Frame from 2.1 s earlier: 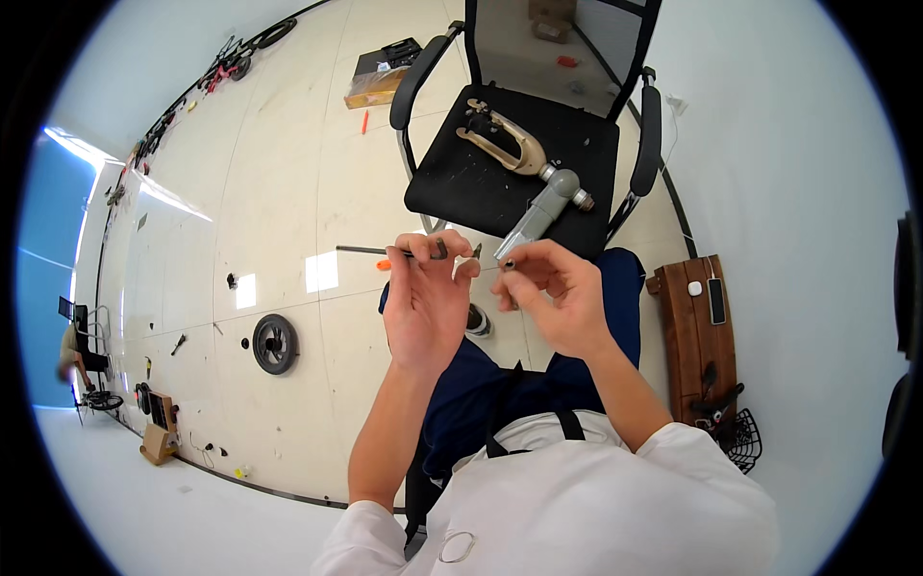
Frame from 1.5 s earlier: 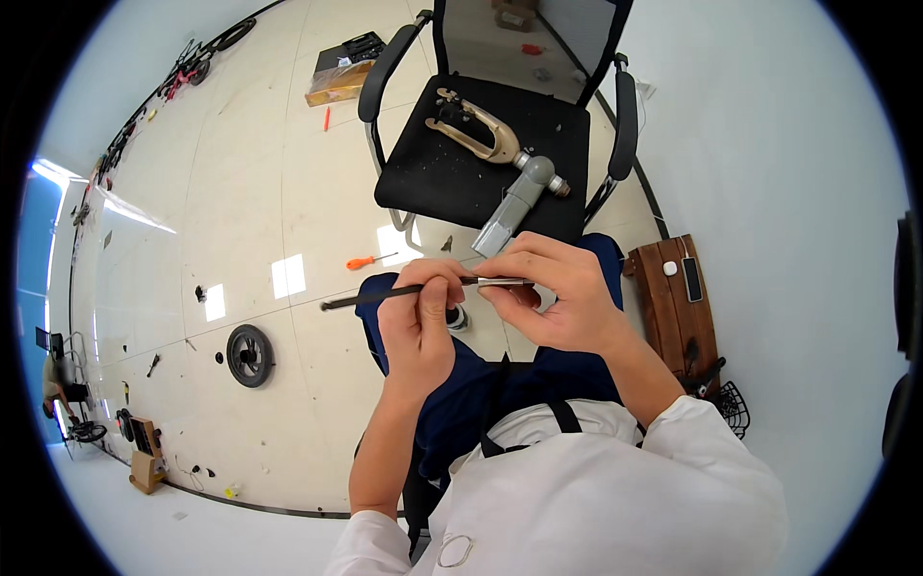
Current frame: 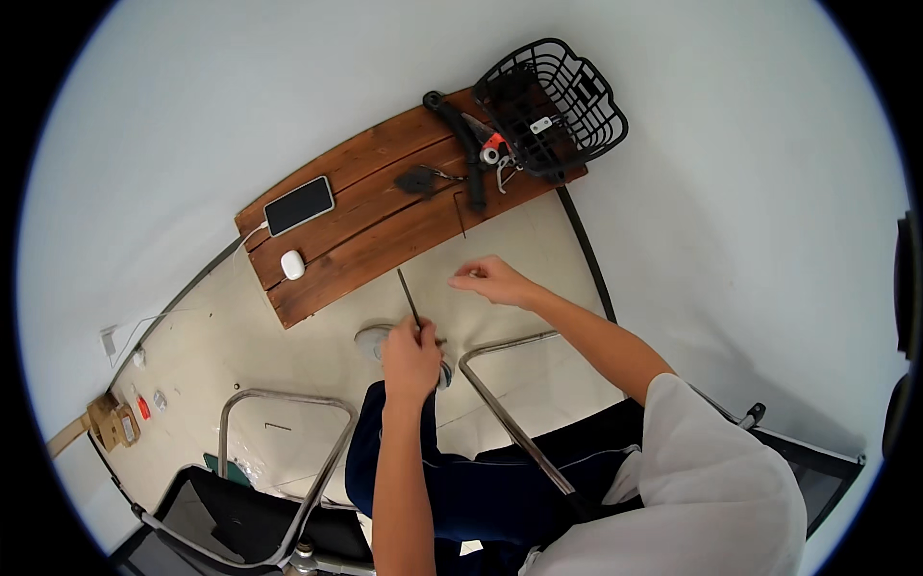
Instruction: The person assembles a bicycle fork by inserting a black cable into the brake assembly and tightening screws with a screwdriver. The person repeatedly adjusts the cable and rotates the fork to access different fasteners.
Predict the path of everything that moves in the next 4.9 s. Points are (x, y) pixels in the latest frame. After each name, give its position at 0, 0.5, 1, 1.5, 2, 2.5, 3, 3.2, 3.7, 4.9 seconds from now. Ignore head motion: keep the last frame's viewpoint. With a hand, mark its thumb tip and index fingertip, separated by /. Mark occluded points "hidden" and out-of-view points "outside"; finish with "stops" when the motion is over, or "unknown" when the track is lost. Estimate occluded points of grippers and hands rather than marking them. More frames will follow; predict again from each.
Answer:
medium black hex key: (411, 304) (359, 252) (350, 228) stops
hex key set in orange holder and plastic wrap: (490, 141) (490, 141) (493, 147) (497, 141) (468, 156) outside outside outside outside outside
left hand: (428, 327)/(428, 332) (367, 263)/(369, 261) (405, 312)/(410, 311) (416, 322)/(421, 320) (436, 324)/(430, 310) (403, 558)/outside outside outside outside outside
right hand: (455, 280)/(459, 286) (516, 167)/(527, 172) (507, 155)/(511, 160) (505, 131)/(507, 137) (468, 169)/(495, 186) outside outside outside outside outside

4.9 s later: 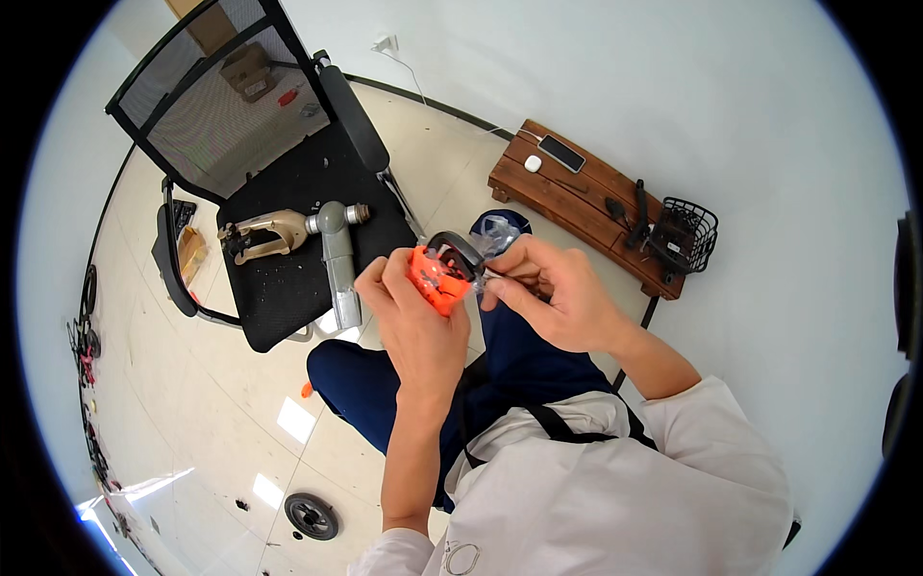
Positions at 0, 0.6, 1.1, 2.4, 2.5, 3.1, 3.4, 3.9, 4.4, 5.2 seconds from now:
silver socket bit: (495, 276) (498, 279) (496, 280) hidden hidden hidden hidden (525, 155) (403, 265) (445, 282)
hex key set in orange holder and plastic wrap: (437, 279) (439, 284) (438, 287) (453, 321) (460, 305) (553, 210) (566, 194) stops
long black hex key: hidden hidden (453, 250) (608, 199) (610, 208) (614, 277) (600, 256) (485, 187) (426, 306) (491, 315)
left hand: (449, 288)/(407, 248) (451, 288)/(408, 253) (456, 290)/(414, 261) (477, 317)/(452, 278) (484, 301)/(461, 263) (549, 217)/(559, 201) (564, 200)/(566, 191) (486, 185)/(508, 201) (418, 302)/(442, 321) (341, 311)/(350, 314)
right hand: (498, 287)/(498, 276) (489, 285)/(495, 277) (482, 288)/(492, 273) (646, 190)/(642, 202) (648, 199)/(644, 211) (618, 281)/(617, 288) (602, 259)/(601, 266) (562, 144)/(516, 142) (414, 278)/(404, 265) (456, 277)/(460, 281)

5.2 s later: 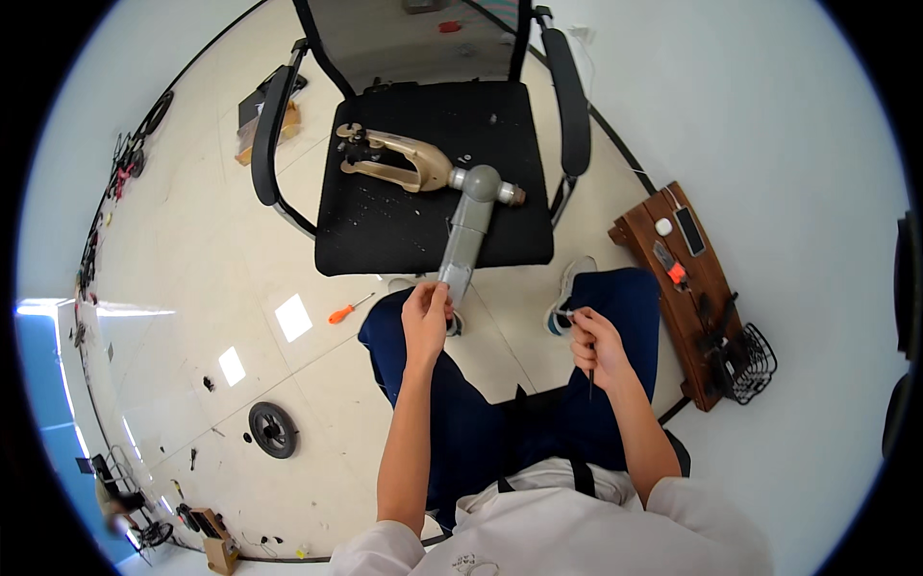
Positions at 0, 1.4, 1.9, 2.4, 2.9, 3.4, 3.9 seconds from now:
silver socket bit: (565, 312) (376, 151) (358, 141) (399, 83) (388, 86) (364, 149) (362, 152)
long black hex key: (591, 367) (391, 135) (376, 119) (417, 143) (404, 141) hidden hidden
left hand: (443, 283)/(449, 288) (357, 185)/(362, 174) (360, 175)/(366, 166) (352, 178)/(363, 178) (354, 177)/(364, 175) (363, 172)/(370, 171) (378, 179)/(374, 171)
right hand: (578, 314)/(579, 320) (377, 149)/(388, 147) (368, 124)/(375, 127) (424, 82)/(420, 97) (412, 81)/(401, 102) (366, 141)/(390, 145) (362, 144)/(386, 135)

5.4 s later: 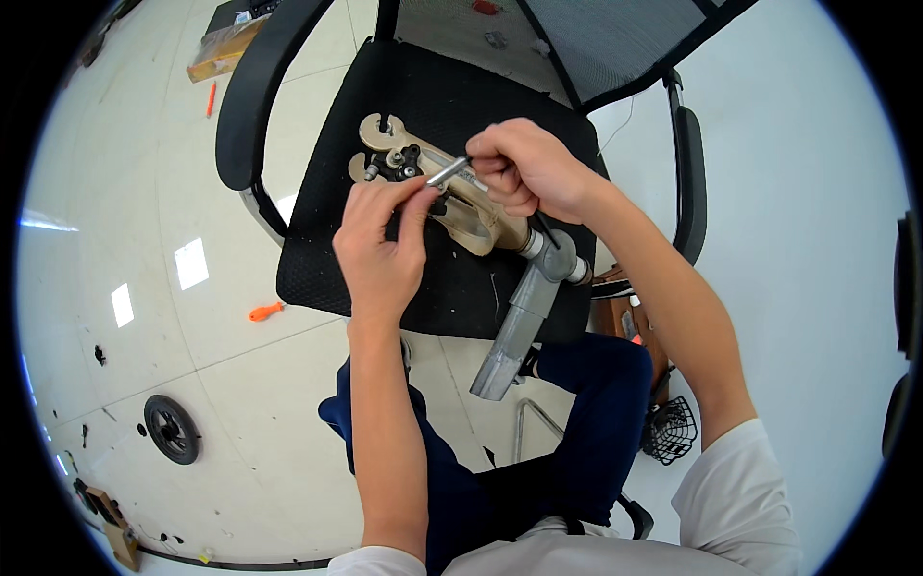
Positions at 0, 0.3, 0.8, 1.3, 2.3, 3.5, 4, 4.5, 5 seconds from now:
medium black hex key: hidden hidden hidden hidden hidden (632, 334) (632, 334) (629, 332) (658, 369)
silver socket bit: (447, 173) (330, 179) (369, 161) (546, 303) (638, 382) (630, 357) stops
long black hex key: (537, 216) (429, 157) (423, 194) (710, 389) (640, 423) (656, 386) (656, 386) (656, 386) hidden
left hand: (416, 190)/(413, 181) (319, 197)/(341, 197) (357, 174)/(384, 181) (530, 324)/(535, 311) (634, 435)/(643, 418) (627, 438)/(626, 436) (627, 437)/(625, 435) (626, 437)/(626, 436) (641, 422)/(647, 409)
right hand: (487, 120)/(524, 150) (442, 141)/(475, 157) (418, 167)/(442, 178) (661, 311)/(680, 344) (648, 388)/(637, 388) (619, 348)/(621, 349) (622, 351)/(626, 353) (624, 346)/(627, 342) (660, 375)/(654, 379)

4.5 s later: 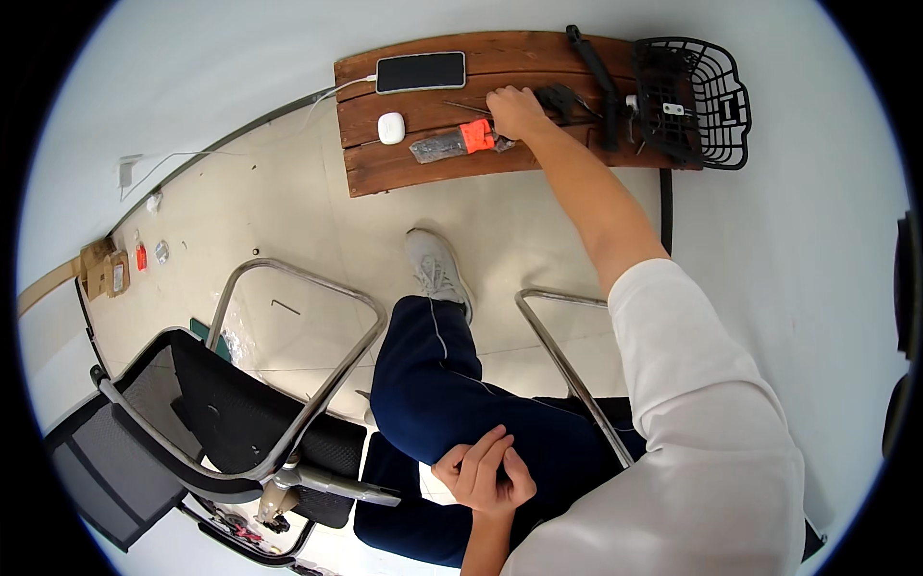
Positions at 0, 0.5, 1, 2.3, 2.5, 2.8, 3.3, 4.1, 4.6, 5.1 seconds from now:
beige bicycle fork with grey stem and brake: (275, 497) (275, 497) (275, 497) (280, 497) (280, 493) (281, 487) (286, 518) (281, 501) (272, 490) (271, 492)
medium black hex key: (473, 108) (450, 288) (365, 554) (267, 511) (269, 514) (272, 518) (281, 542) (247, 513) (247, 509) (242, 515)
left hand: (506, 448)/(509, 440) (483, 447)/(465, 435) (369, 543)/(369, 536) (274, 511)/(273, 492) (273, 509)/(273, 488) (273, 505)/(272, 481) (290, 523)/(286, 523) (264, 508)/(261, 513) (268, 504)/(262, 507) (261, 508)/(258, 513)
right hand: (498, 117)/(494, 106) (474, 271)/(489, 264) (366, 557)/(370, 545) (258, 513)/(250, 506) (262, 519)/(256, 515) (260, 518)/(257, 520) (280, 540)/(275, 537) (252, 521)/(243, 515) (249, 511)/(237, 506) (246, 508)/(244, 508)

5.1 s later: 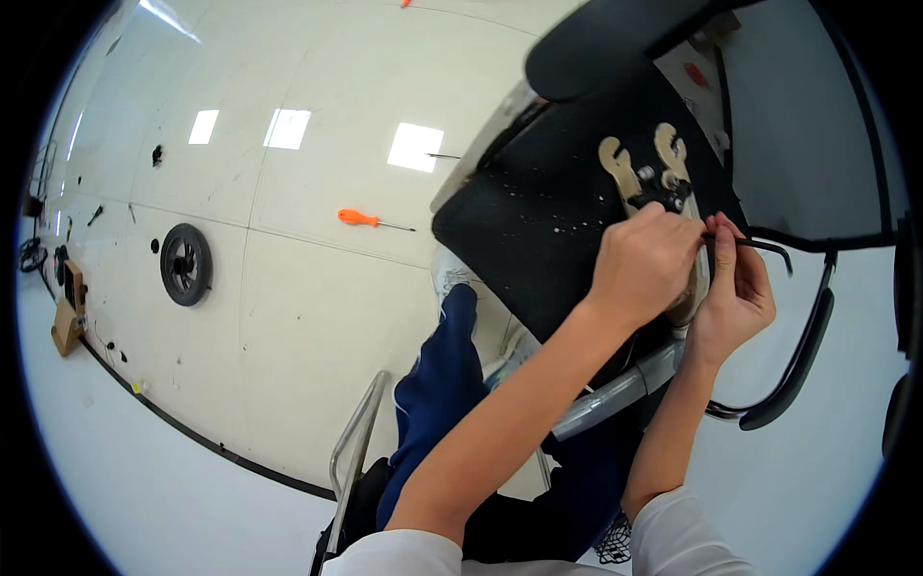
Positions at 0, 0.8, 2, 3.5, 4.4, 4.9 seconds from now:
beige bicycle fork with grey stem and brake: (687, 292) (680, 279) (693, 275) (681, 279) (703, 282) (685, 284)
medium black hex key: (740, 240) (685, 211) (722, 235) (760, 239) (718, 235) (691, 240)
left hand: (693, 242)/(700, 229) (670, 220)/(662, 203) (654, 239)/(685, 197) (669, 240)/(690, 218) (674, 232)/(696, 219) (659, 232)/(673, 221)
right hand: (722, 234)/(724, 231) (694, 231)/(707, 222) (709, 239)/(714, 224) (790, 228)/(738, 264) (705, 237)/(718, 230) (706, 236)/(722, 224)

